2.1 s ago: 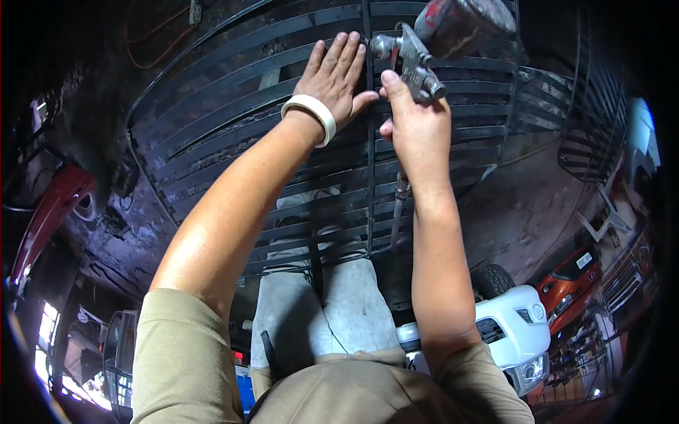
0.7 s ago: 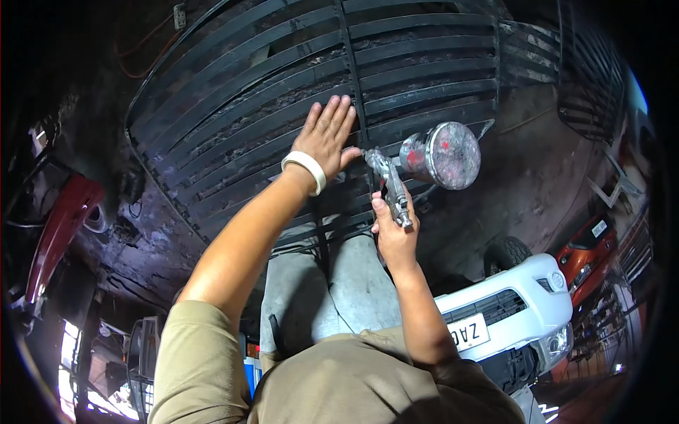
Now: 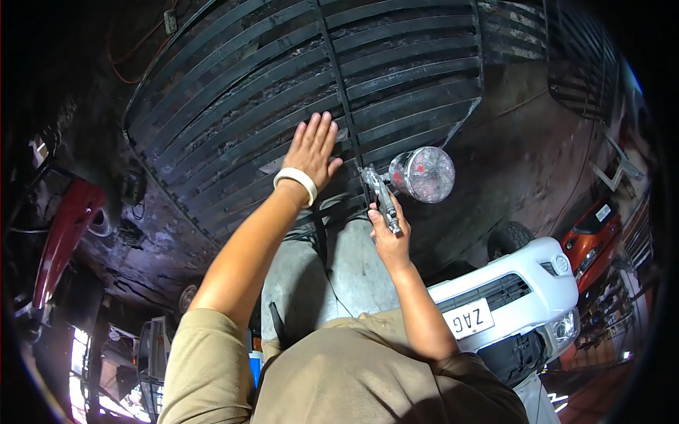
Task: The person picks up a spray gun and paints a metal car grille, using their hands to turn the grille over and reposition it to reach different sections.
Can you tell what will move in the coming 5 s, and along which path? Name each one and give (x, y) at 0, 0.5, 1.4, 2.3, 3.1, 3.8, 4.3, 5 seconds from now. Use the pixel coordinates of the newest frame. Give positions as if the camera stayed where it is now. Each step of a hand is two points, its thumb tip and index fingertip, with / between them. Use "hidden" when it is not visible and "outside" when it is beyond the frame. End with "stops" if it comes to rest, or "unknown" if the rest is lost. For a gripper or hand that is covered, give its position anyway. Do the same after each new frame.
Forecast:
metal spray gun with paint cup: (393, 182) (401, 196) (404, 151) (400, 223) (393, 334) (331, 357) (298, 362) (139, 224)
left hand: (341, 160)/(334, 123) (358, 221)/(358, 188) (339, 149)/(340, 129) (267, 304)/(262, 294) (222, 312)/(215, 299) (211, 324)/(209, 315) (183, 320)/(179, 306) (135, 294)/(135, 280)
right hand: (371, 212)/(383, 190) (388, 223)/(396, 202) (399, 179)/(397, 167) (384, 246)/(390, 229) (372, 343)/(368, 333) (311, 362)/(312, 355) (284, 367)/(288, 360) (128, 241)/(138, 226)

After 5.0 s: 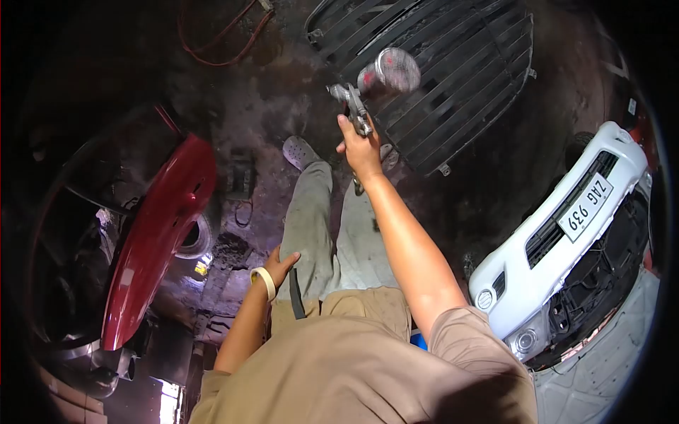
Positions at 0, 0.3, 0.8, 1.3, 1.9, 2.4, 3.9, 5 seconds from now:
metal spray gun with paint cup: (363, 92) (344, 46) (373, 33) (383, 43) (406, 152) (517, 192) outside outside
left hand: (299, 254)/(288, 245) (291, 254)/(282, 244) (286, 249)/(278, 241) (286, 248)/(277, 239) (286, 239)/(277, 229) (294, 216)/(278, 198) outside outside
right hand: (340, 119)/(347, 109) (318, 66)/(322, 73) (346, 41)/(342, 49) (354, 54)/(353, 65) (384, 168)/(389, 159) (499, 205)/(506, 194) outside outside

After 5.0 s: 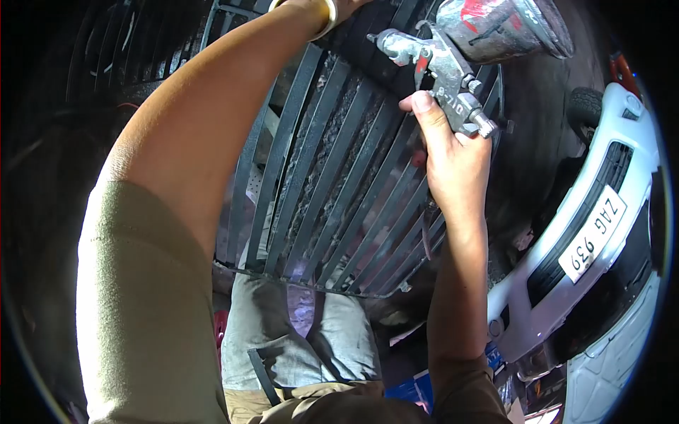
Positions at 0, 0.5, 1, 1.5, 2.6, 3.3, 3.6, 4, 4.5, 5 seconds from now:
metal spray gun with paint cup: (451, 55) (464, 92) (435, 97) (402, 116) hidden (242, 53) (221, 120) (232, 121) (271, 45) (271, 54)
left hand: outside outside (357, 60)/(349, 14) (275, 35)/outside outside/(237, 6) (202, 34)/(236, 43) (185, 127)/(219, 133) (190, 205)/(208, 218) (205, 102)/(197, 89) (209, 96)/(201, 76)
right hand: (422, 90)/(407, 105) (438, 122)/(425, 130) (402, 143)/(409, 114) (371, 175)/(380, 138) (236, 13)/(251, 20) (225, 77)/(242, 79) (220, 157)/(231, 138) (226, 159)/(247, 161) (239, 57)/(254, 71) (239, 70)/(255, 86)

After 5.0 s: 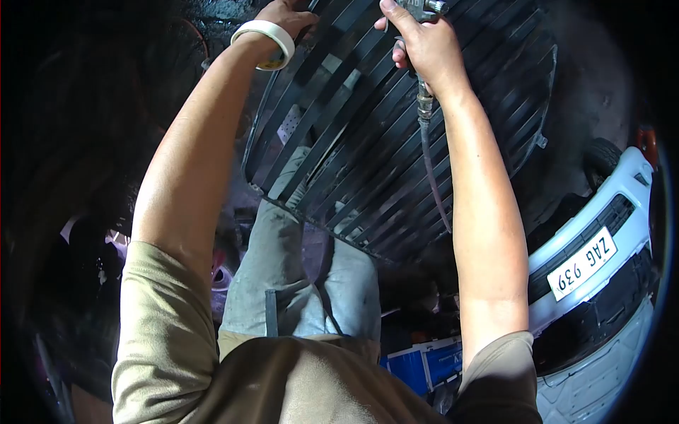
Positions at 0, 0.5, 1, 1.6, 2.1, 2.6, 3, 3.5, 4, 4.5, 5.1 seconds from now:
metal spray gun with paint cup: (416, 7) (307, 89) (278, 171) (272, 182) (341, 242) (424, 321) (439, 347) (469, 349) (478, 355) (493, 335) (465, 276)
left hand: (310, 17)/outside (266, 103)/(263, 75) (257, 267)/(254, 259) (322, 318)/(293, 290) (297, 326)/(285, 304) (268, 338)/(274, 331) (270, 333)/(267, 325) (327, 328)/(321, 320) (406, 338)/(398, 327) (433, 323)/(420, 313) (411, 249)/(388, 247)
right hand: (383, 5)/(385, 24) (301, 125)/(310, 103) (290, 212)/(293, 183) (276, 216)/(281, 194) (342, 273)/(349, 250) (408, 336)/(415, 320) (420, 358)/(425, 347) (453, 359)/(462, 347) (465, 366)/(471, 354) (481, 348)/(489, 333) (470, 296)/(467, 277)

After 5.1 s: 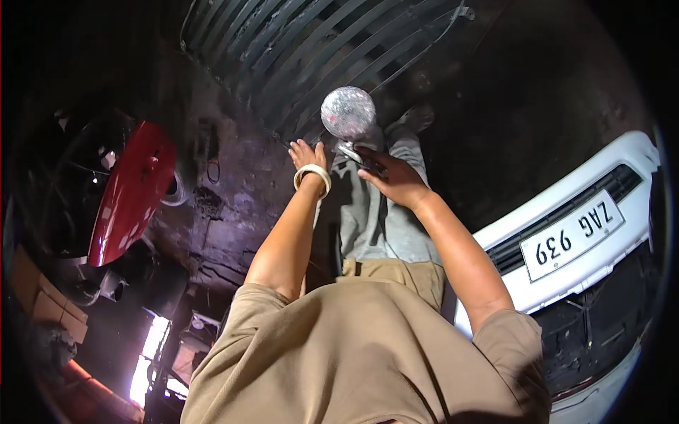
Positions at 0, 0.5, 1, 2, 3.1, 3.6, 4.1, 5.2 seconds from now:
metal spray gun with paint cup: (351, 140) (386, 114) (479, 60) (494, 46) (485, 30) (462, 16) (470, 4) outside
left hand: (320, 143)/(298, 140) (351, 118)/(321, 116) (404, 162)/(404, 153) (451, 61)/(443, 29) (452, 37)/(443, 6) (441, 67)/(428, 34) (433, 44)/(415, 15) outside
right hand: (360, 175)/(359, 149) (387, 144)/(386, 125) (460, 81)/(461, 80) (482, 63)/(483, 55) (475, 46)/(476, 39) (465, 36)/(464, 30) (467, 24)/(467, 19) outside

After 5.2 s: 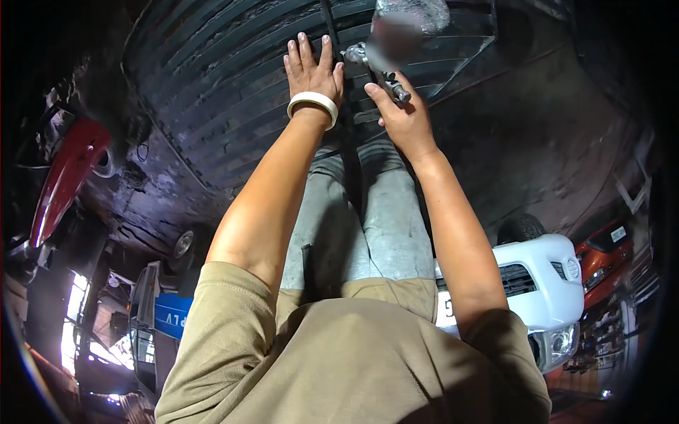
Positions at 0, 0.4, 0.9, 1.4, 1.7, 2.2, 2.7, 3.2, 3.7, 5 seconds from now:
metal spray gun with paint cup: (384, 55) (364, 30) (381, 6) (520, 18) outside hidden hidden hidden hidden hidden
left hand: (340, 64)/(326, 36) (334, 70)/(327, 42) (340, 33)/(312, 6) (314, 184)/(291, 157) (338, 211)/(329, 215) (409, 205)/(387, 212) (430, 203)/(405, 210) (443, 205)/(416, 214) (463, 191)/(427, 186) (466, 128)/(466, 131)
right hand: (368, 86)/(376, 67) (349, 60)/(359, 40) (360, 38)/(373, 21) (498, 42)/(507, 31) (520, 19)/(521, 11) unknown

